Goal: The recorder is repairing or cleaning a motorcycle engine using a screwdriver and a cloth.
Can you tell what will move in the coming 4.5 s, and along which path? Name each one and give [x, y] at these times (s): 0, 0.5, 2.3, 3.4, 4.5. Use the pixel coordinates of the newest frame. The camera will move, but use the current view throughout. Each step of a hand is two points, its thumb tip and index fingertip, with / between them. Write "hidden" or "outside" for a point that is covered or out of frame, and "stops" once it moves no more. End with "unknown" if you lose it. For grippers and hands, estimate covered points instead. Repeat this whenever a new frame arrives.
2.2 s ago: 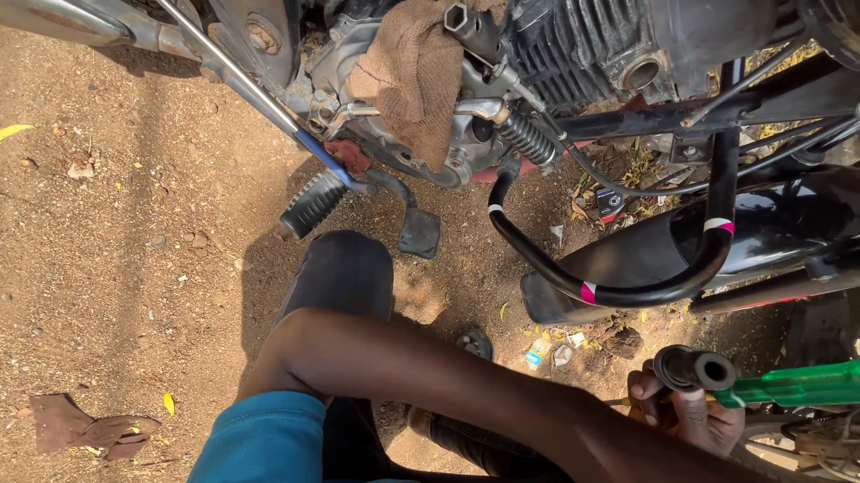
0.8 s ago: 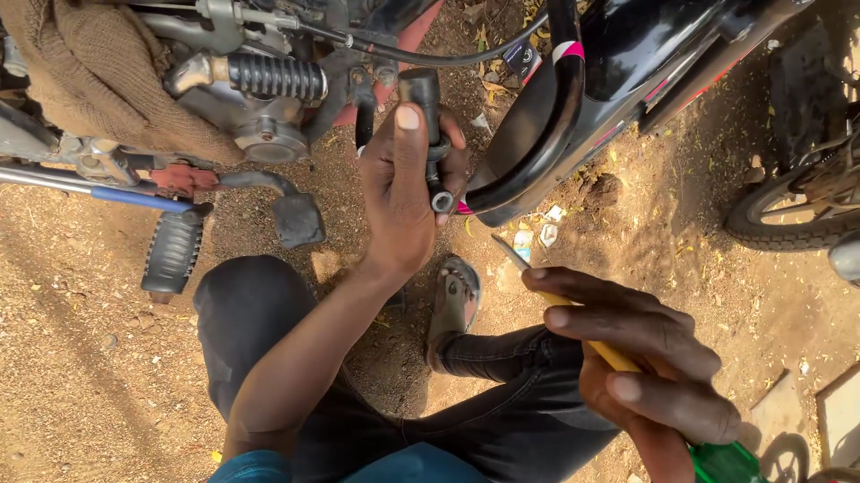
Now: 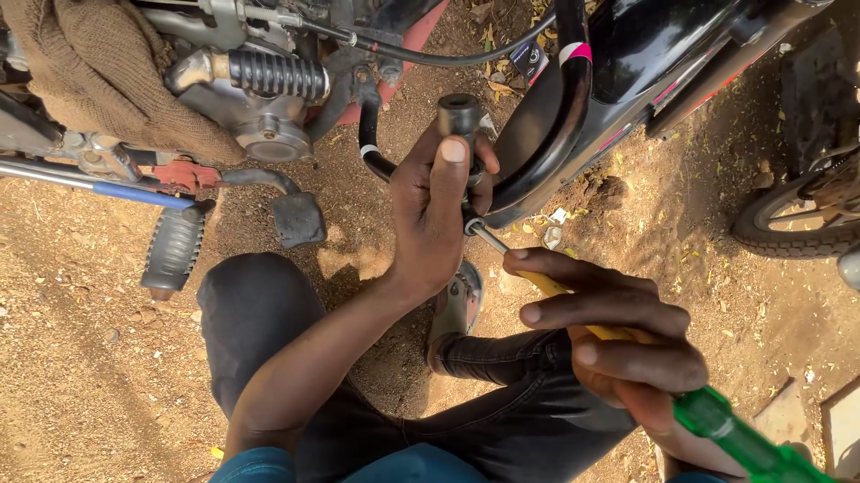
green-handled screwdriver with yellow shaft: [665, 382] [708, 346] [28, 144] [377, 86] outside
black spark plug cap: [462, 150] [353, 96] outside [346, 151] outside
brown cloth: [107, 78] [107, 78] [135, 90] [446, 161] outside
left hand: [448, 146]/[487, 160] [361, 100]/[385, 96] outside [407, 123]/[394, 124] outside
right hand: [702, 419]/[609, 356] [713, 369]/[623, 298] [116, 1]/outside [434, 187]/[425, 107] outside

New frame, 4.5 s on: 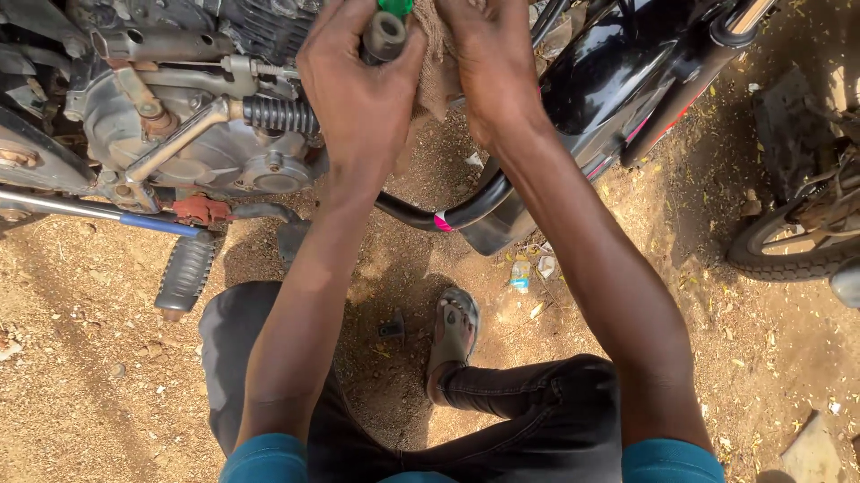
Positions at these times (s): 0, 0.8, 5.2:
green-handled screwdriver with yellow shaft: [394, 7] [380, 84] [135, 63]
black spark plug cap: [384, 38] [355, 19] [164, 127]
brown cloth: [433, 56] [460, 138] [11, 89]
left hand: [414, 24]/[389, 0] [409, 2]/[404, 21] [167, 69]/[150, 16]
right hand: outside [459, 124]/[468, 103] [672, 47]/[741, 1]

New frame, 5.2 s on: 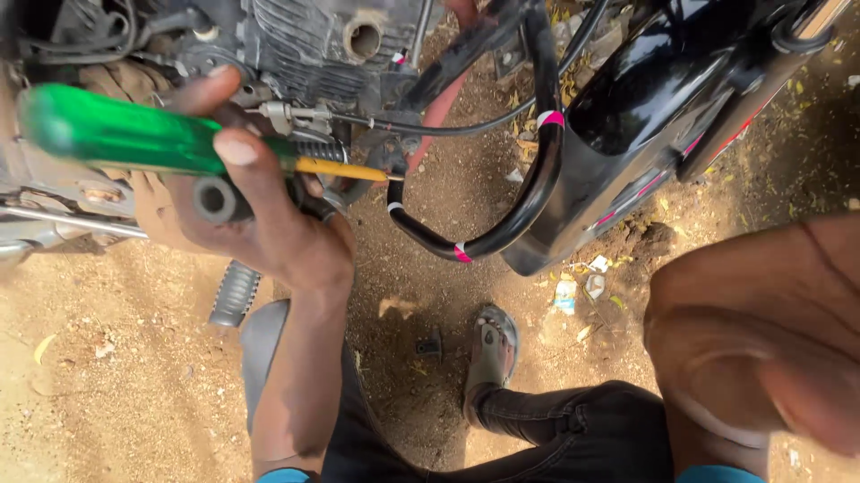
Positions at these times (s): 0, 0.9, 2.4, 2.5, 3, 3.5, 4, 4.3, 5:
green-handled screwdriver with yellow shaft: [228, 150] [260, 170] [410, 188] [402, 189] [363, 130] [358, 128] stops
black spark plug cap: [249, 201] [278, 217] [437, 142] [431, 137] [409, 115] [410, 113] [416, 112] [414, 104] [404, 99]
left hand: [253, 158]/[241, 104] [232, 162]/[252, 145] [436, 167]/[421, 140] [432, 165]/[416, 140] [406, 121]/[402, 97] [405, 114]/[399, 94] [411, 116]/[406, 97] [413, 118]/[404, 102] [399, 114]/[391, 87]
right hand: [750, 123]/[838, 78] [408, 147]/[396, 130] [455, 149]/[453, 128] [465, 133]/[454, 131] [429, 73]/[425, 54] [428, 61]/[425, 50] [421, 65]/[417, 55] [429, 59]/[422, 52] [446, 38]/[439, 29]

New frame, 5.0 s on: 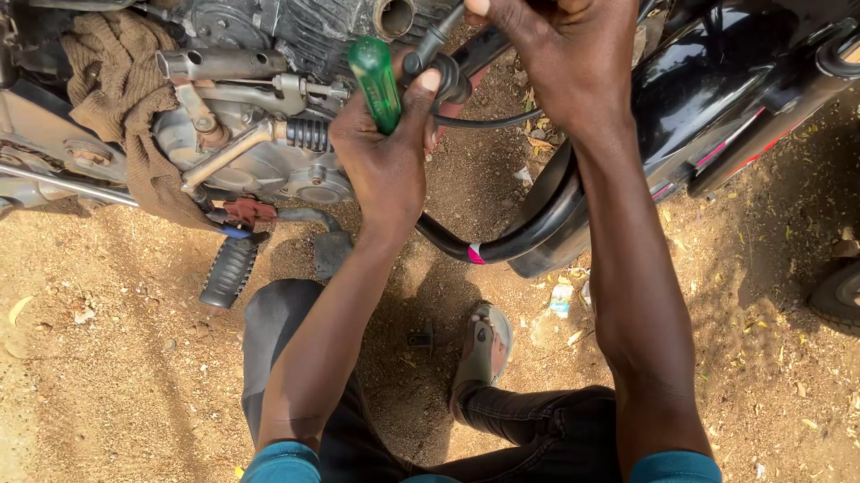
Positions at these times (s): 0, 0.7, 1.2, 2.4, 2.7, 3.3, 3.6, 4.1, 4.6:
green-handled screwdriver with yellow shaft: [379, 91] [408, 106] [414, 90] [70, 14] [115, 21] [153, 52] [139, 60] stops
black spark plug cap: [437, 67] [445, 58] [453, 57] [438, 74] [442, 73] [442, 67] [447, 67] [437, 58] [440, 48]
left hand: [429, 84]/[422, 52] [430, 97]/[424, 39] [442, 91]/[425, 49] outside [51, 29]/[91, 53] [95, 54]/[130, 90] [79, 97]/[97, 113] [448, 76]/[430, 34] [428, 68]/[423, 18]
right hand: [492, 1]/outside [479, 9]/[497, 17] [464, 40]/[459, 18] [455, 34]/[460, 8] [457, 35]/[462, 9] [458, 27]/[463, 5] [452, 24]/[465, 2] [472, 5]/outside outside

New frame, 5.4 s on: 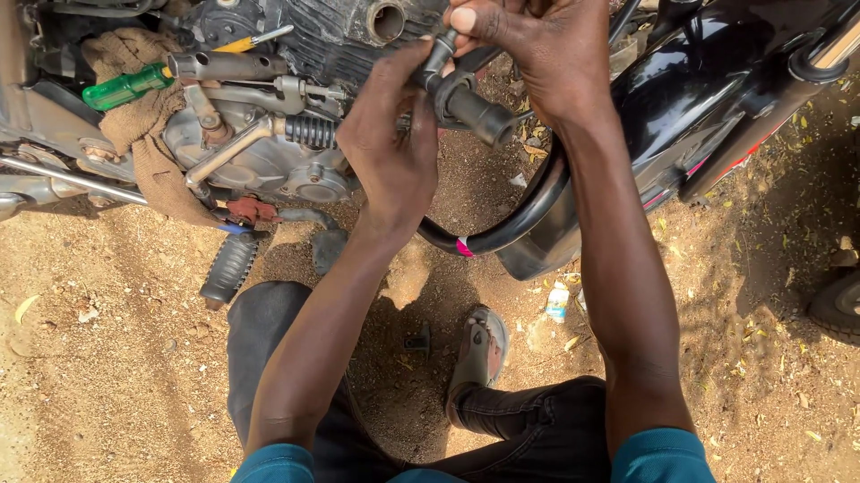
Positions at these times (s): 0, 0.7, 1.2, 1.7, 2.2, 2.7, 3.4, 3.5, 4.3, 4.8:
black spark plug cap: [461, 99] [443, 80] [401, 37] [439, 71] [409, 41] [439, 78] [404, 43] [405, 46] [460, 95] [407, 42]
left hand: [423, 86]/[421, 43] [430, 100]/[418, 77] [432, 88]/[395, 64] [432, 97]/[451, 87] [424, 71]/[444, 85] [418, 120]/[404, 106] [394, 79]/[416, 83] [407, 83]/[421, 82] [450, 115]/[456, 138] [378, 69]/[408, 70]
right hand: [462, 11]/[470, 5] [464, 11]/outside [465, 5]/outside [462, 12]/outside [462, 8]/outside [463, 10]/outside [460, 19]/[466, 6] [459, 22]/[467, 9] [463, 17]/[470, 4] [464, 14]/[472, 1]

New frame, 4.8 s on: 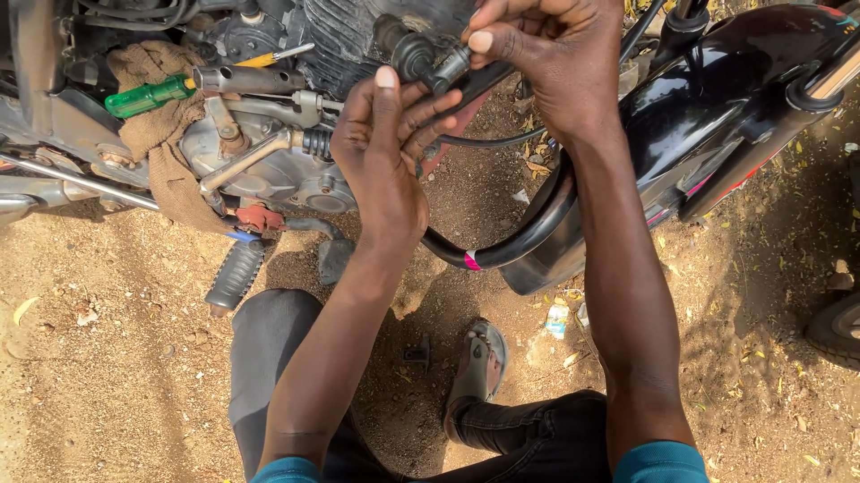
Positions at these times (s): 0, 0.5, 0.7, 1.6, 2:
black spark plug cap: [417, 56] [475, 76] [467, 99] [450, 72] [435, 53]
left hand: [389, 82]/[417, 83] [443, 84]/[417, 56] [447, 102]/[449, 86] [454, 93]/[421, 44] [433, 84]/[438, 57]
right hand: [472, 31]/[480, 19] [475, 28]/[485, 15] [476, 27]/[485, 14] [480, 12]/outside [474, 14]/outside

